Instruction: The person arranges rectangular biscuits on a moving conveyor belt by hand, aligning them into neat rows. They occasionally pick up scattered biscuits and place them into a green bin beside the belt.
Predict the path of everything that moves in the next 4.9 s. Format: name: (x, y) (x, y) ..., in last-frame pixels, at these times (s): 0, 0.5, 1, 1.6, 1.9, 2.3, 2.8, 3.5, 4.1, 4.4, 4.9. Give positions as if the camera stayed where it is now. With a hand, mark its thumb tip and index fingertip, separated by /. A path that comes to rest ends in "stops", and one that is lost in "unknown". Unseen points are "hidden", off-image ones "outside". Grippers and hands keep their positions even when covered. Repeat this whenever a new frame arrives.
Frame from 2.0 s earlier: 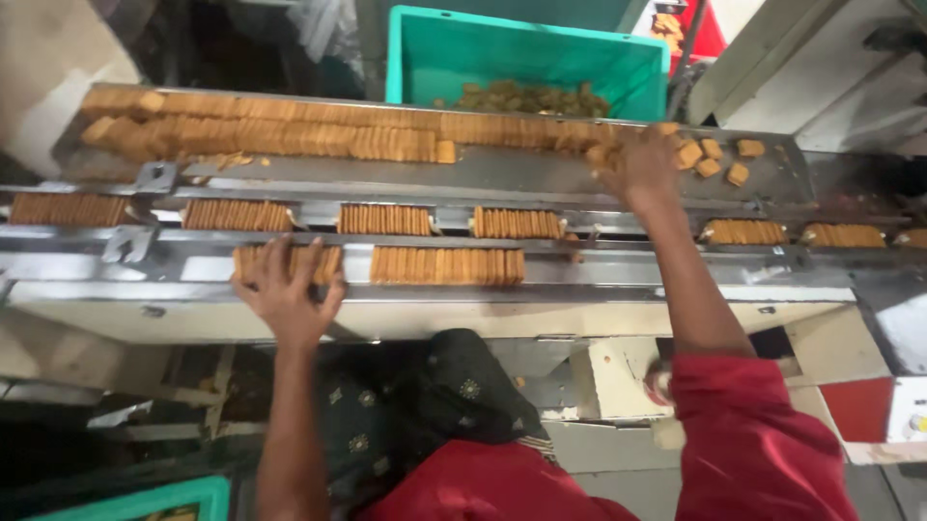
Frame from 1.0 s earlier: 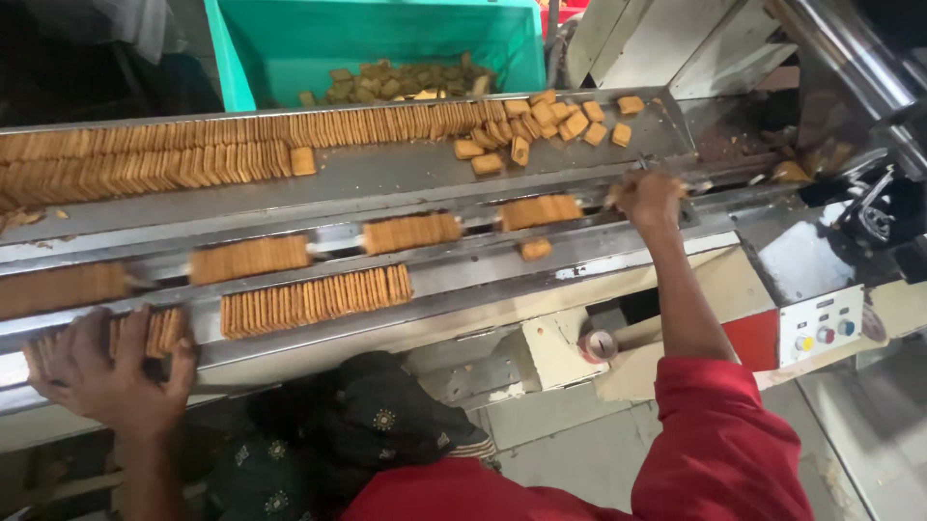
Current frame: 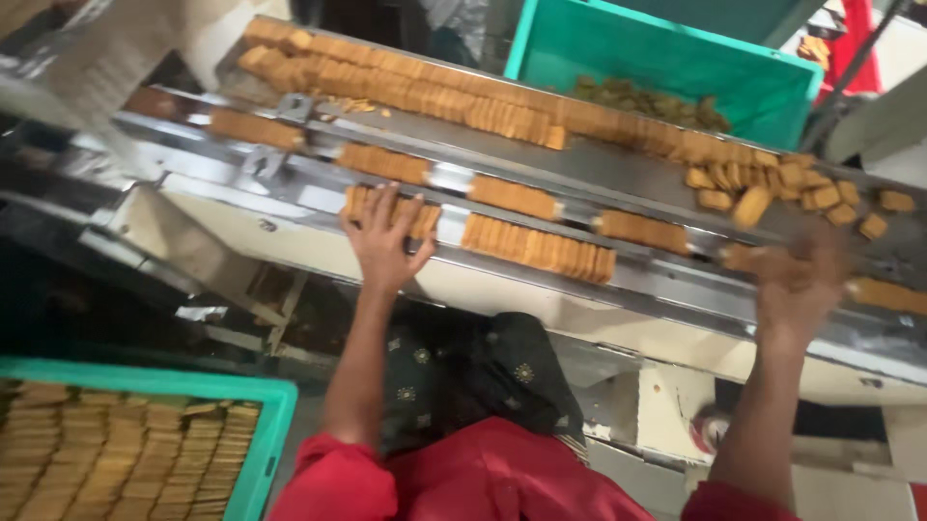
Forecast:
short stack of biscuits: (391, 213) (392, 214) (395, 214) (425, 222) (426, 221) (427, 220) (426, 219) (422, 219) (442, 227) (439, 230) (432, 229)
left hand: (431, 233)/(419, 197) (432, 235)/(420, 200) (436, 235)/(423, 198) (476, 258)/(468, 205) (482, 255)/(471, 204) (470, 248)/(474, 218) (400, 227)/(357, 188) (397, 225)/(356, 186) (482, 244)/(454, 204) (478, 248)/(453, 208) (471, 246)/(445, 204)
right hand: (765, 256)/(787, 234) (544, 216)/(538, 200) (655, 275)/(659, 254) (540, 277)/(560, 245) (541, 272)/(562, 240) (543, 269)/(562, 239) (695, 257)/(681, 255) (671, 261)/(664, 259) (607, 290)/(633, 261) (722, 201)/(754, 182) (755, 171)/(776, 176)

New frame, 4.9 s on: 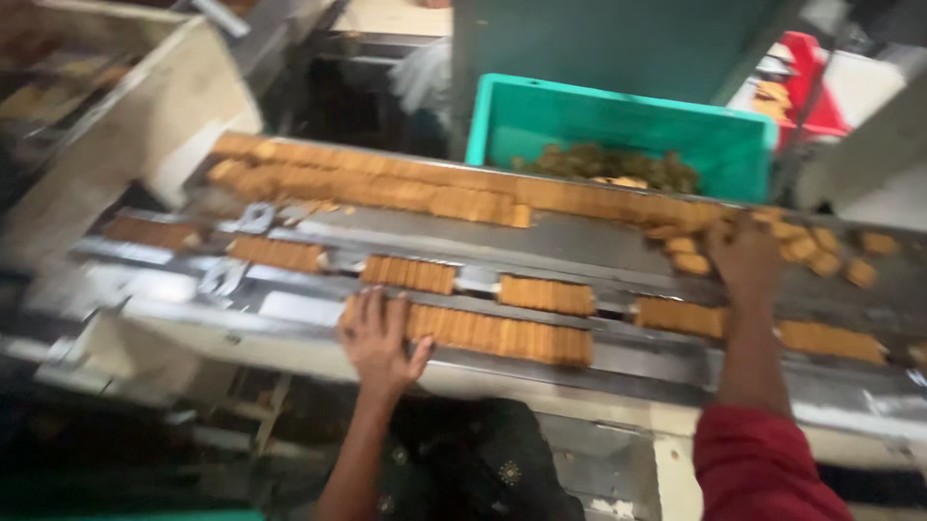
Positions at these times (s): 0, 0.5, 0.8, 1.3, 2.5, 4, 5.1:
long stack of biscuits: (514, 339) (514, 339) (514, 339) (508, 341) (492, 344) stops
small handful of biscuits: (742, 224) (750, 232) (653, 372) (608, 361) stops
right hand: (713, 223)/(736, 226) (732, 234)/(782, 216) (641, 387)/(677, 340) (595, 379)/(637, 345) (656, 358)/(662, 343) (687, 264)/(681, 241) (662, 280)/(673, 256)

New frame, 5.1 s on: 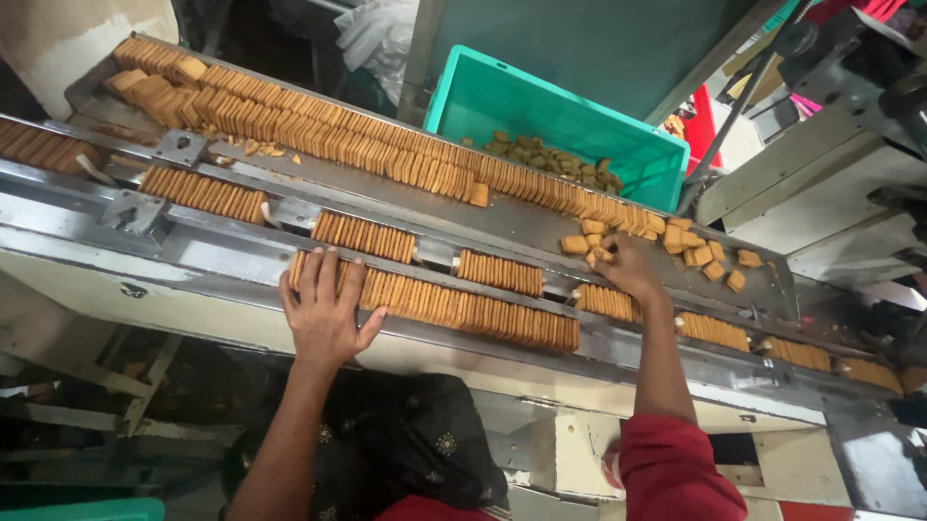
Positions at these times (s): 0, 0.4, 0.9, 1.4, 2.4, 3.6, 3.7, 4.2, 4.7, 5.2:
short stack of biscuits: (340, 279) (340, 279) (339, 280) (337, 279) (341, 281) (345, 285) (337, 286) (340, 292) (343, 296) (348, 297)
long stack of biscuits: (463, 311) (463, 311) (463, 311) (463, 311) (463, 311) (465, 322) (459, 320) (460, 331) (464, 333) (467, 335)
small handful of biscuits: (559, 333) (559, 333) (559, 333) (559, 333) (559, 333) (541, 330) (534, 327) (536, 343) stops
uneven handful of biscuits: (601, 252) (601, 248) (599, 251) (602, 256) (602, 241) (570, 332) (564, 327) hidden hidden hidden
left hand: (385, 304)/(356, 259) (384, 303)/(356, 258) (385, 304)/(357, 259) (385, 306)/(357, 260) (389, 307)/(359, 263) (406, 320)/(385, 270) (412, 323)/(391, 270) (415, 336)/(398, 290) (414, 345)/(410, 296) (411, 343)/(411, 300)
right hand: (595, 267)/(606, 247) (597, 255)/(607, 248) (605, 258)/(601, 246) (602, 274)/(614, 249) (588, 253)/(613, 230) (525, 343)/(547, 319) (516, 340)/(542, 319) (527, 356)/(548, 327) (527, 356)/(542, 314) (528, 363)/(549, 326)

